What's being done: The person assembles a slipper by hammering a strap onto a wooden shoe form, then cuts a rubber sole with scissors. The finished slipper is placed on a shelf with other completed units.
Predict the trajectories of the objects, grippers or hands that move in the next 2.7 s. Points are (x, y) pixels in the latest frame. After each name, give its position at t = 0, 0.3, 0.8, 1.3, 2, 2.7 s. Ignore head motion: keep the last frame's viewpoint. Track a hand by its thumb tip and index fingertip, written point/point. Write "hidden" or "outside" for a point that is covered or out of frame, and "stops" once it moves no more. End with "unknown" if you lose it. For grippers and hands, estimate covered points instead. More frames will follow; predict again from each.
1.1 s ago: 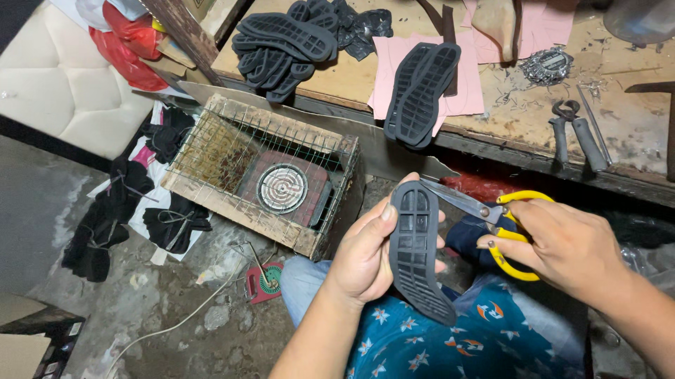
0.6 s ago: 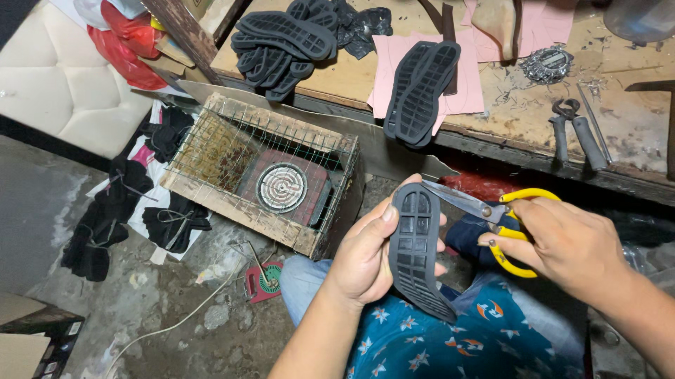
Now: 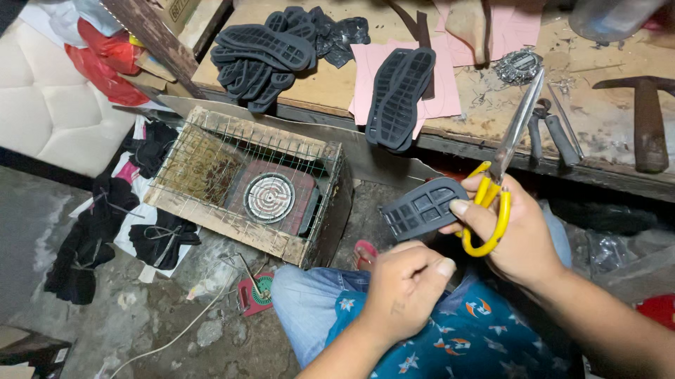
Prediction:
dark gray rubber sole: (413, 214) (379, 226) (339, 241) (340, 242) (340, 249) (344, 241)
yellow-handled scissors: (496, 174) (479, 182) (463, 214) (460, 219) (463, 223) (468, 226)
left hand: (440, 261)/(440, 262) (403, 239)/(384, 191) (381, 225)/(347, 197) (379, 228)/(345, 203) (383, 234)/(346, 208) (380, 232)/(353, 203)
right hand: (461, 205)/(466, 189) (456, 216)/(452, 201) (454, 247)/(475, 206) (453, 252)/(468, 215) (452, 255)/(473, 220) (460, 258)/(483, 221)

